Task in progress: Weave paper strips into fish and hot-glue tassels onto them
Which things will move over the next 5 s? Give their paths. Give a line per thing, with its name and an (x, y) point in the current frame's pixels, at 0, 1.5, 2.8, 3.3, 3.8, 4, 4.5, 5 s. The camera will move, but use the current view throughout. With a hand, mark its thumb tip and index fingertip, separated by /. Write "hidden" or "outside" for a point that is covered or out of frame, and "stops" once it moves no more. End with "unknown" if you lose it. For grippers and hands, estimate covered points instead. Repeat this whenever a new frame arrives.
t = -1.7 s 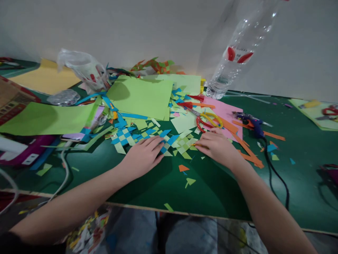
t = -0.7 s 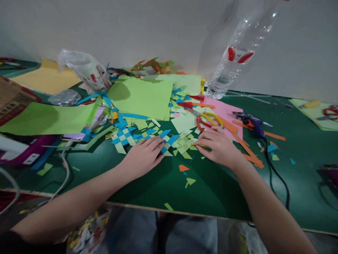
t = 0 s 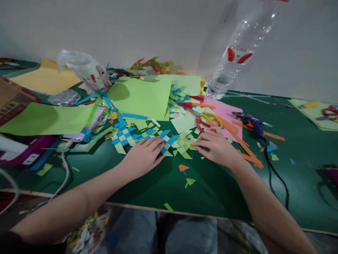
large light green paper sheet: (142, 97) (142, 97) (142, 93) (141, 93) (137, 42) (129, 22) (130, 61) (184, 84)
left hand: (163, 155)/(164, 145) (163, 151)/(170, 142) (158, 113)/(150, 104) (151, 110)/(148, 103) (135, 64)/(136, 67) (131, 53)/(133, 54) (140, 85)/(153, 73) (165, 118)/(174, 113)
right hand: (196, 145)/(194, 147) (203, 135)/(203, 137) (202, 129)/(205, 138) (201, 128)/(204, 137) (200, 128)/(203, 137) (200, 128)/(201, 135) (202, 127)/(198, 121) (226, 117)/(221, 104)

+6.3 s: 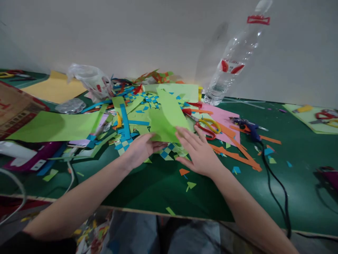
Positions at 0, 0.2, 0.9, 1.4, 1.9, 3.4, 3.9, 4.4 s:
large light green paper sheet: (169, 116) (170, 123) (167, 123) (171, 121) (184, 119) (194, 117) (196, 115) (199, 113)
long green paper offcut: (55, 126) (55, 126) (55, 126) (55, 126) (55, 126) (55, 126) (55, 126) (66, 125)
left hand: (157, 135)/(164, 131) (159, 135)/(168, 132) (164, 138)/(166, 136) (170, 156)/(176, 153) (165, 143)/(171, 143) (160, 131)/(171, 139) (159, 135)/(161, 130) (72, 137)/(65, 129)
right hand: (176, 158)/(173, 133) (170, 166)/(165, 144) (186, 146)/(189, 125) (193, 139)/(194, 119) (193, 138)/(193, 125) (193, 135)/(196, 127) (194, 134)/(199, 125) (195, 133)/(201, 124)

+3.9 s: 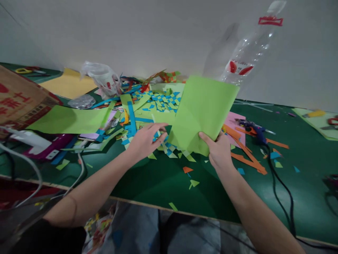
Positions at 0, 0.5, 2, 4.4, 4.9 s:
large light green paper sheet: (202, 114) (205, 112) (207, 112) (212, 108) (210, 110)
long green paper offcut: (70, 120) (79, 118) (64, 58) (94, 88) (81, 91)
left hand: (164, 132)/(167, 127) (83, 130)/(77, 122) (50, 65)/(48, 61) (111, 97)/(103, 101) unknown

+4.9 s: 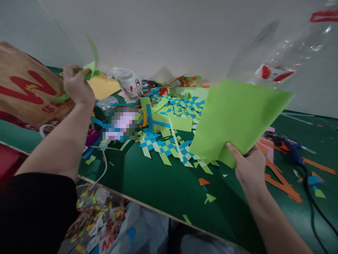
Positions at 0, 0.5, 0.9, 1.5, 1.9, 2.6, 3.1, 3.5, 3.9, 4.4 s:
large light green paper sheet: (234, 121) (232, 123) (226, 127) (221, 128) (217, 129) (216, 129) (213, 115) (210, 122) (211, 124) (222, 118)
long green paper offcut: (109, 96) (94, 102) (102, 105) stops

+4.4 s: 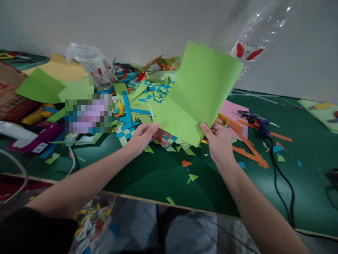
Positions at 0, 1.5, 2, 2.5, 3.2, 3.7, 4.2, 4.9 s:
large light green paper sheet: (198, 95) (184, 95) (208, 61) (188, 100) (198, 87) (237, 87) (217, 92) (221, 91)
left hand: (160, 122)/(167, 139) (155, 123)/(155, 139) (154, 121)/(155, 138) (154, 118)/(148, 131) (148, 116)/(151, 115) (164, 133)/(170, 140) (179, 149)/(168, 164) (181, 153)/(172, 164)
right hand: (200, 124)/(198, 119) (189, 136)/(192, 144) (186, 134)/(190, 145) (182, 144)/(183, 150) (179, 148)/(185, 159) (182, 139)/(184, 144) (174, 147)/(176, 153) (172, 149)/(176, 155)

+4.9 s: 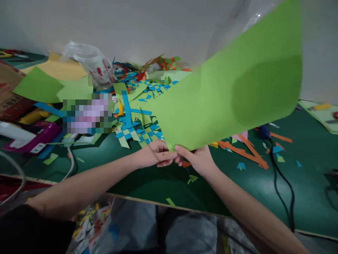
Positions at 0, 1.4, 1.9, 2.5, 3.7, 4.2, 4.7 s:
large light green paper sheet: (222, 92) (202, 108) (200, 103) (191, 101) (187, 99) (189, 97) (193, 93)
left hand: (182, 154)/(173, 165) (171, 148)/(157, 158) (168, 145)/(151, 155) (165, 140)/(148, 153) (157, 136)/(144, 148) (161, 133)/(147, 143) (152, 118)/(148, 128)
right hand: (173, 150)/(177, 156) (193, 131)/(192, 133) (200, 126)/(200, 130) (210, 121)/(210, 126) (215, 118)/(215, 125) (226, 115)/(222, 121) (224, 116)/(222, 119)

